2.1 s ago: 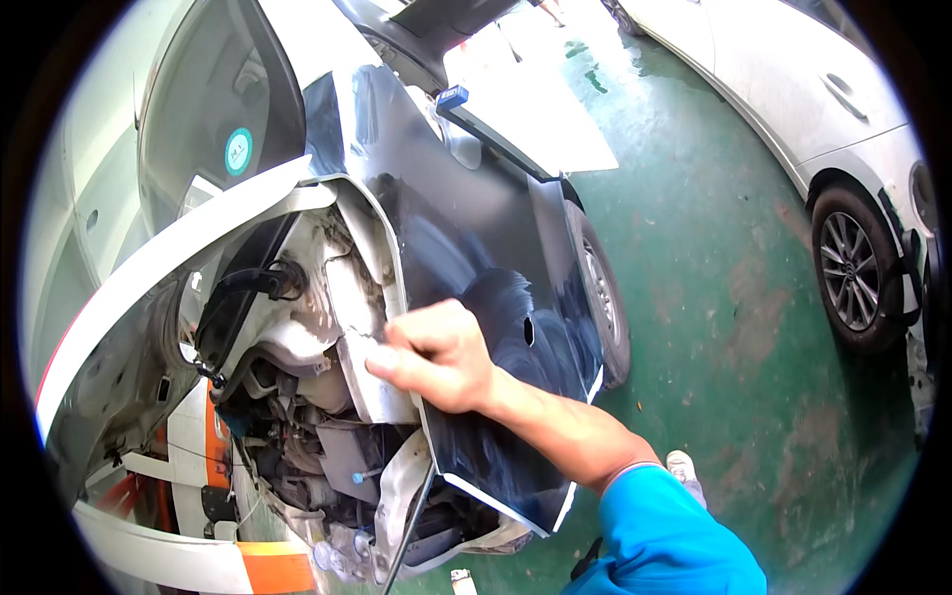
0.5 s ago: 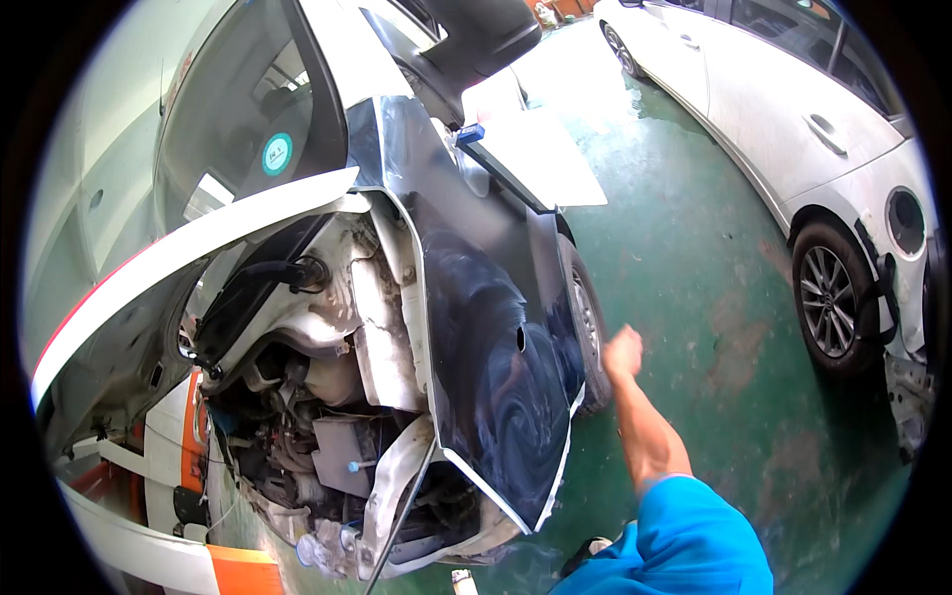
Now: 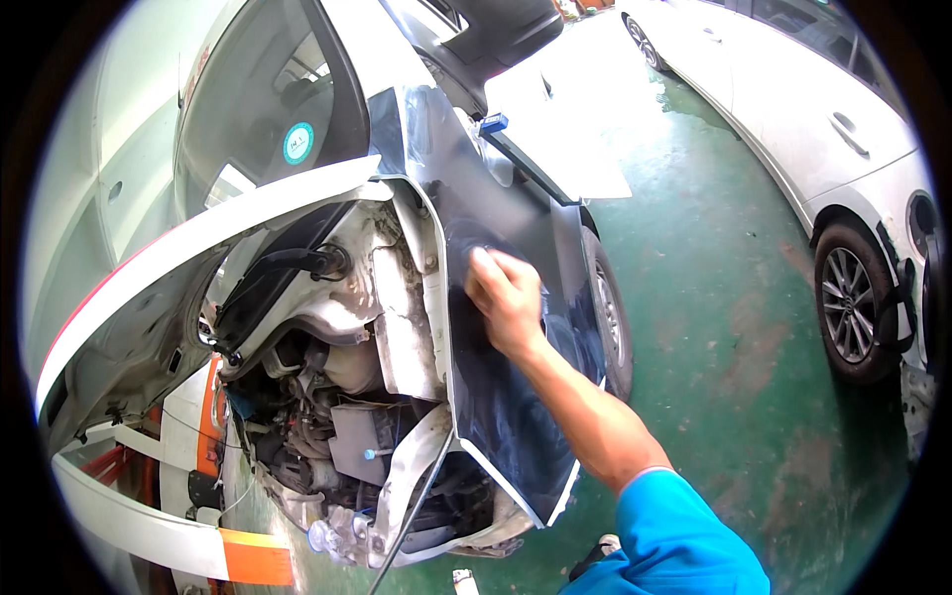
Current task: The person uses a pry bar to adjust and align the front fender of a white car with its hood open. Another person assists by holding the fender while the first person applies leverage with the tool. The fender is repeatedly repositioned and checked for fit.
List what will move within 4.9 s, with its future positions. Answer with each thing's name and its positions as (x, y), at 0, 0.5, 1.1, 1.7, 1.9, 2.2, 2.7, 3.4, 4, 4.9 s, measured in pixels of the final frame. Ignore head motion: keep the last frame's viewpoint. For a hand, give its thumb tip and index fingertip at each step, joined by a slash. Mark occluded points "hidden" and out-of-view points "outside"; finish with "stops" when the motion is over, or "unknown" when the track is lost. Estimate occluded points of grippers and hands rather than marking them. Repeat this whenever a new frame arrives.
long steel pry bar with black and blue T-handle: (402, 535) (402, 534) (409, 542) (402, 537) (408, 538) (410, 533) (422, 531) stops
right hand: (481, 250)/(481, 287) (588, 281)/(578, 292) (474, 209)/(506, 194) (508, 277)/(538, 253) (505, 220)/(532, 208) (583, 300)/(603, 293) (528, 265)/(551, 248) (477, 280)/(491, 248) (623, 345)/(628, 345) (477, 307)/(485, 336)

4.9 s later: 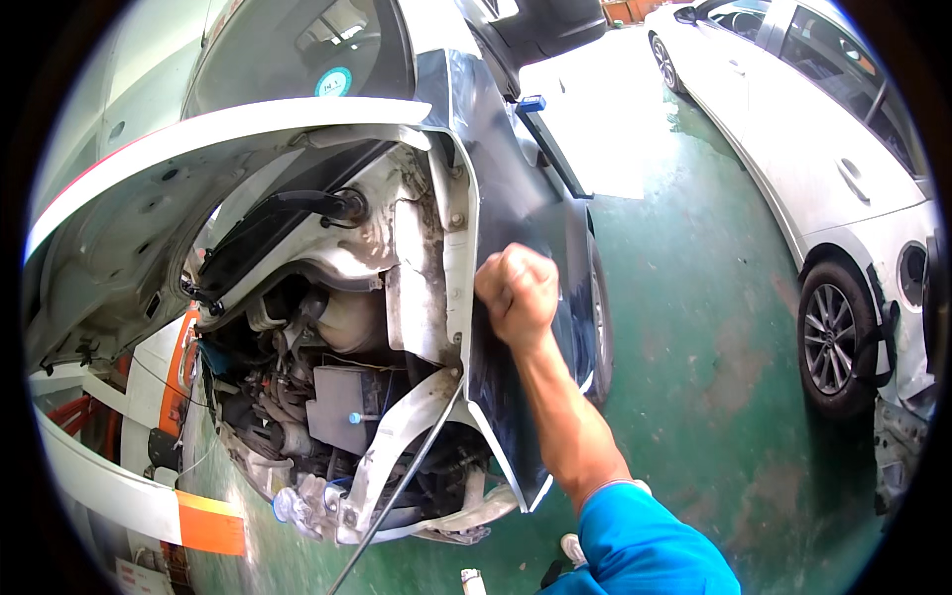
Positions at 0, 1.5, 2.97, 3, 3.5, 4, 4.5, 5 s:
long steel pry bar with black and blue T-handle: (390, 503) (386, 510) (386, 536) (384, 536) (389, 542) (405, 517) (402, 548) (359, 555)
left hand: outside outside (532, 316)/(523, 248) (531, 303)/(521, 235) (527, 349)/(519, 277) (537, 332)/(531, 267) (494, 522)/(485, 458) outside
right hand: (511, 262)/(509, 296) (486, 568)/(483, 556) outside outside outside outside (374, 593)/outside (345, 541)/(338, 552)

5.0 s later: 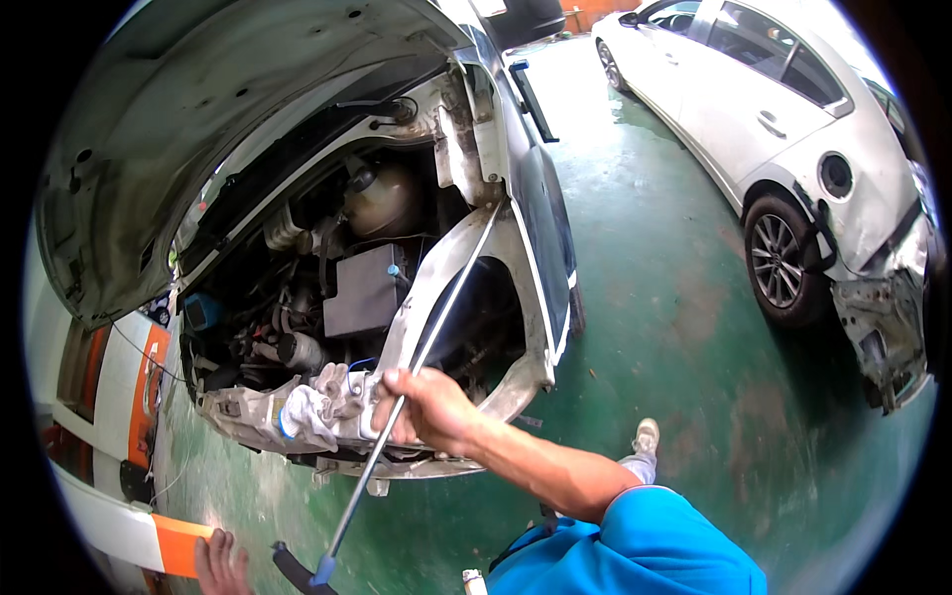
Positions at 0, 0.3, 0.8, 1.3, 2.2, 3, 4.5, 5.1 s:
long steel pry bar with black and blue T-handle: (406, 390) (367, 395) (376, 411) (373, 399) (380, 378) (397, 425) (294, 474) (304, 389)
left hand: outside/(207, 536) outside/(220, 541) (255, 568)/(260, 501) (228, 565)/(233, 513) (205, 571)/(206, 507) outside (181, 551)/(188, 501) (124, 534)/(123, 480)
right hand: (392, 372)/(381, 391) (382, 327)/(371, 348) (399, 321)/(378, 342) (399, 314)/(366, 338) (404, 295)/(370, 316) (396, 353)/(370, 382) (373, 332)/(356, 350) (322, 329)/(301, 353)

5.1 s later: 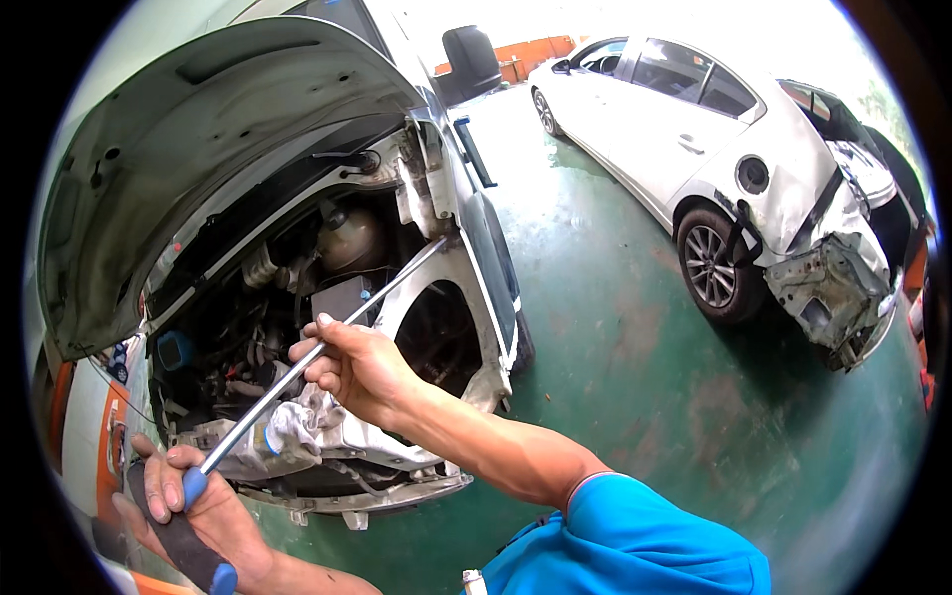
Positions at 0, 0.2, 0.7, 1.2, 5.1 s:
long steel pry bar with black and blue T-handle: (318, 348) (318, 337) (316, 327) (303, 320) (275, 282)
left hand: (125, 490)/(135, 434) (113, 467)/(126, 413) (110, 453)/(121, 400) (73, 444)/(75, 370) unknown
right hand: (325, 315)/(308, 333) (323, 304)/(308, 320) (329, 294)/(311, 313) (317, 282)/(291, 309) (307, 245)/(277, 268)

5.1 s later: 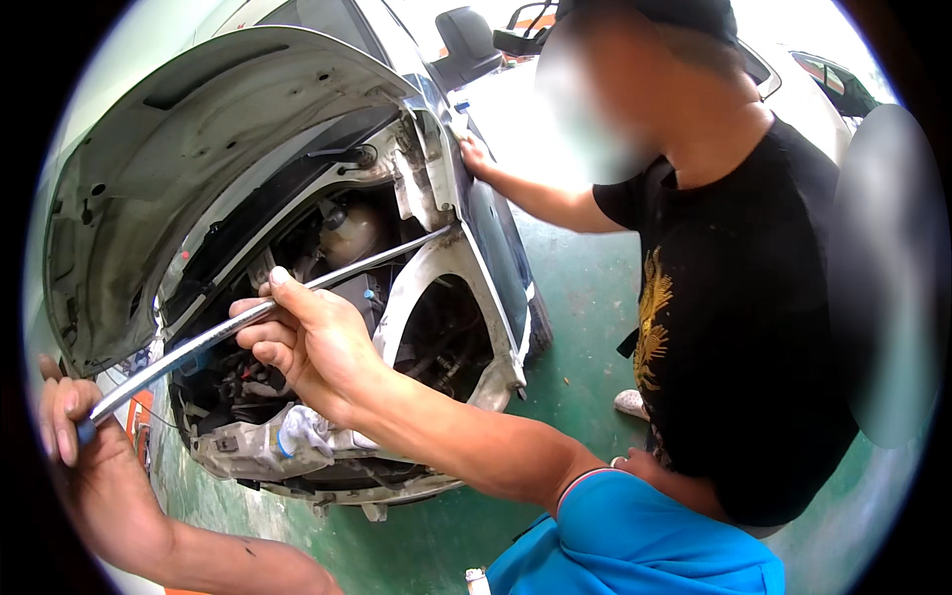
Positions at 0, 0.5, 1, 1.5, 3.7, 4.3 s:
long steel pry bar with black and blue T-handle: (256, 311) (266, 354) (259, 351) (255, 351) (224, 233) (224, 215)
right hand: (286, 267)/(258, 294) (274, 317)/(253, 346) (264, 318)/(250, 344) (264, 311)/(248, 339) (244, 205)/(220, 226) (247, 186)/(223, 207)

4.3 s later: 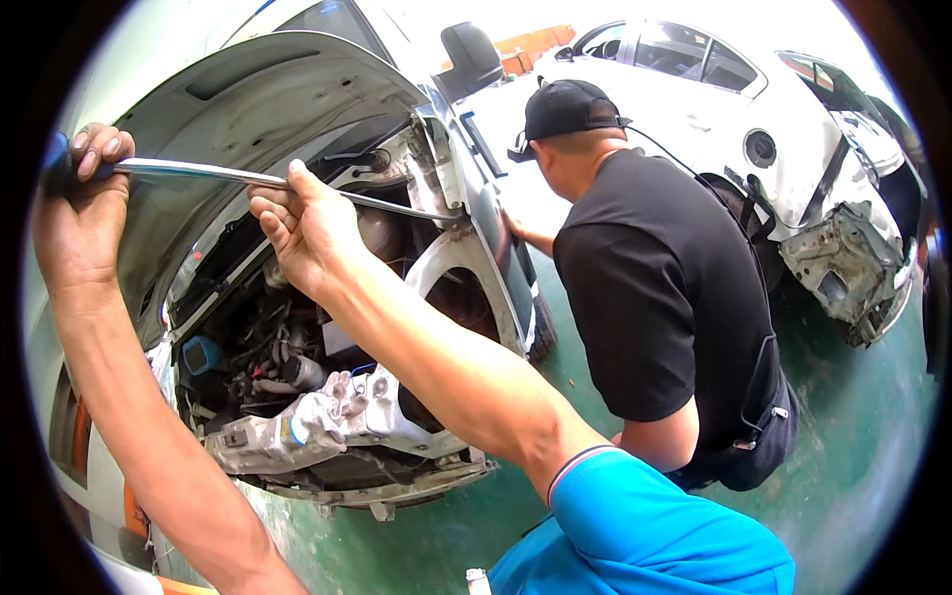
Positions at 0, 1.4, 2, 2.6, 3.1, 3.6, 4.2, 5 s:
long steel pry bar with black and blue T-handle: (275, 183) (279, 257) (317, 325) (282, 239) (287, 238) (250, 317) (264, 360) (266, 352)
right hand: (293, 164)/(267, 183) (305, 241)/(273, 275) (333, 290)/(304, 334) (308, 208)/(271, 236) (320, 214)/(278, 245) (332, 268)/(311, 295) (321, 289)/(297, 321) (290, 310)/(263, 355)

